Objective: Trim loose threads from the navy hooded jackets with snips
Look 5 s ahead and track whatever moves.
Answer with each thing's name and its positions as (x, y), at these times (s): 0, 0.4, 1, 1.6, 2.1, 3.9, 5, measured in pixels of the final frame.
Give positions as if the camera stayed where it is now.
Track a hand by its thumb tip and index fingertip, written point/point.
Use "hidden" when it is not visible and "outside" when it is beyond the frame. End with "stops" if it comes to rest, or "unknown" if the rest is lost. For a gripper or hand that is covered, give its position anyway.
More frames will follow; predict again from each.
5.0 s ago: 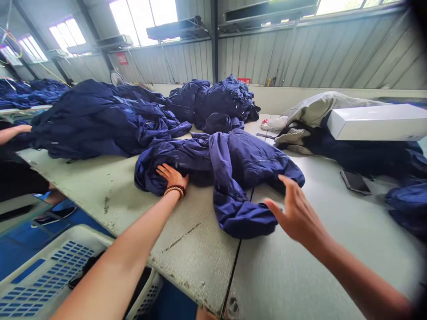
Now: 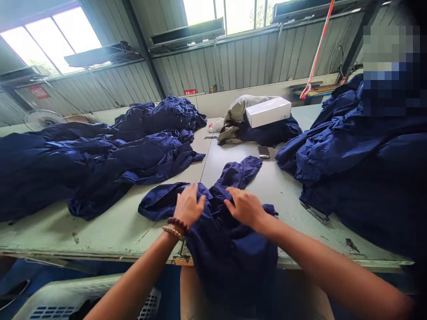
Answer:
navy hooded jacket: (223, 227) (226, 228) (232, 215) (244, 213) (238, 197) (256, 200) (228, 191)
left hand: (203, 196)/(197, 185) (221, 219)/(215, 198) (225, 202)/(220, 185) (232, 211)/(230, 194) unknown
right hand: (226, 201)/(226, 189) (233, 209)/(234, 195) (253, 196)/(256, 192) (276, 172)/(277, 171) (203, 209)/(196, 194) (275, 159)/(279, 157) (307, 204)/(316, 200)

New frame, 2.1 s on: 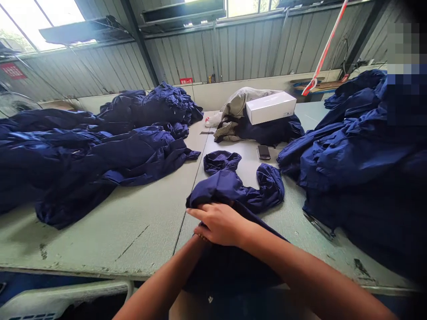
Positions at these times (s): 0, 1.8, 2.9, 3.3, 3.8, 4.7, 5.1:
navy hooded jacket: (237, 213) (258, 216) (224, 198) (224, 199) stops
black thread snips: (320, 227) hidden (319, 218) (319, 219) (277, 191) (301, 206) (293, 209)
right hand: (195, 229)/(187, 209) (283, 169)/(285, 165) (312, 217)/(321, 212) (324, 224)/(321, 225) (275, 195)/(277, 193) (279, 201)/(282, 196) (273, 208)/(273, 207)

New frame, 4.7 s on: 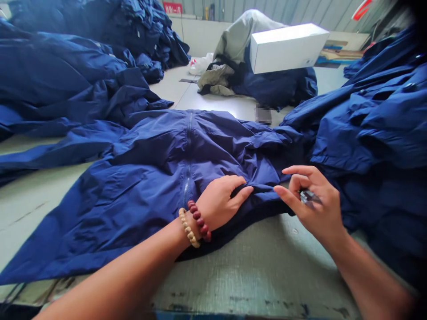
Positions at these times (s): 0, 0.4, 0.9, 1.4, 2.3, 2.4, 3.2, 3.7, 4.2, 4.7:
navy hooded jacket: (187, 173) (187, 175) (183, 179) (184, 183) (185, 179) (186, 179) stops
black thread snips: (309, 197) (293, 202) (290, 199) (295, 204) (292, 202) (293, 203) (294, 204) (297, 197) (279, 179) hidden
left hand: (255, 191)/(247, 197) (260, 196)/(255, 198) (256, 201)/(263, 190) (260, 199)/(258, 197) (262, 202)/(264, 198) (264, 202)/(263, 198) (262, 201)/(262, 199) (263, 197)/(260, 196) (260, 188)/(253, 191) (258, 189)/(250, 194)
right hand: (276, 186)/(282, 177) (262, 198)/(261, 193) (260, 202)/(259, 194) (266, 196)/(265, 193) (265, 196)/(264, 197) (265, 196)/(263, 197) (266, 198)/(265, 199) (269, 192)/(273, 180) (280, 183)/(275, 179) (279, 194)/(276, 189)

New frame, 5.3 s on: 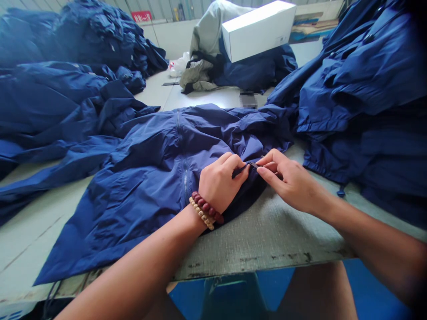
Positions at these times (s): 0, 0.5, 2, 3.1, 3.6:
left hand: (248, 167)/(243, 172) (247, 168)/(243, 172) (248, 168)/(244, 172) (253, 194)/(245, 165) (252, 195)/(243, 165)
right hand: (258, 169)/(258, 168) (257, 170)/(258, 170) (264, 161)/(265, 163) (262, 153)/(259, 154) (250, 176)/(257, 160)

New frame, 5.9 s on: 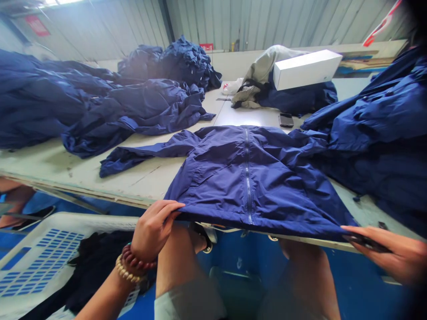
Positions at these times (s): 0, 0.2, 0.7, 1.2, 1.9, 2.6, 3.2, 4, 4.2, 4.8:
navy hooded jacket: (247, 176) (248, 175) (247, 176) (244, 175) (245, 183) (247, 186) (247, 183) (244, 183) (243, 182) (242, 187)
black thread snips: hidden (373, 221) hidden hidden (303, 146) (300, 143) (300, 139) (296, 144) (283, 150) (290, 161)
left hand: (177, 211)/(185, 207) (181, 191)/(179, 187) (167, 165)/(172, 178) (166, 115)/(169, 130) (240, 159)/(252, 145) (264, 165)/(267, 167) (259, 143)/(254, 147) (250, 154)/(249, 140) (248, 158)/(241, 142) (251, 164)/(243, 157)

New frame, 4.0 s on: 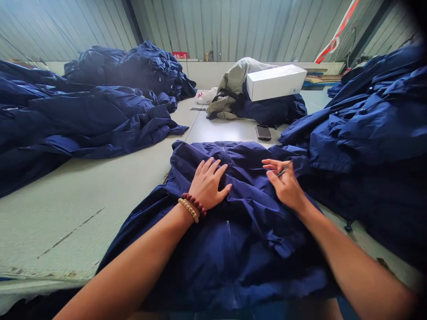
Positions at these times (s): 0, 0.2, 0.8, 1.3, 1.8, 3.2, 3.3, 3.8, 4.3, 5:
navy hooded jacket: (227, 218) (227, 212) (225, 223) (227, 226) (228, 225) (243, 230) (243, 230) (234, 228) (229, 229) (230, 227)
black thread snips: (283, 172) (268, 175) (278, 192) (269, 165) (268, 163) outside outside (285, 144) (256, 156) (255, 155)
left hand: (231, 184)/(229, 165) (229, 185)/(220, 165) (232, 198)/(222, 187) (235, 165)/(235, 168) (232, 158)/(233, 158) outside outside (254, 162)/(262, 156) (238, 157)/(239, 152) (238, 155)/(238, 156)
right hand: (267, 171)/(278, 171) (256, 179)/(263, 174) (264, 197)/(270, 188) (257, 167)/(263, 163) (255, 165)/(261, 159) outside outside (268, 144)/(270, 149) (251, 153)/(252, 155) (249, 156)/(252, 154)

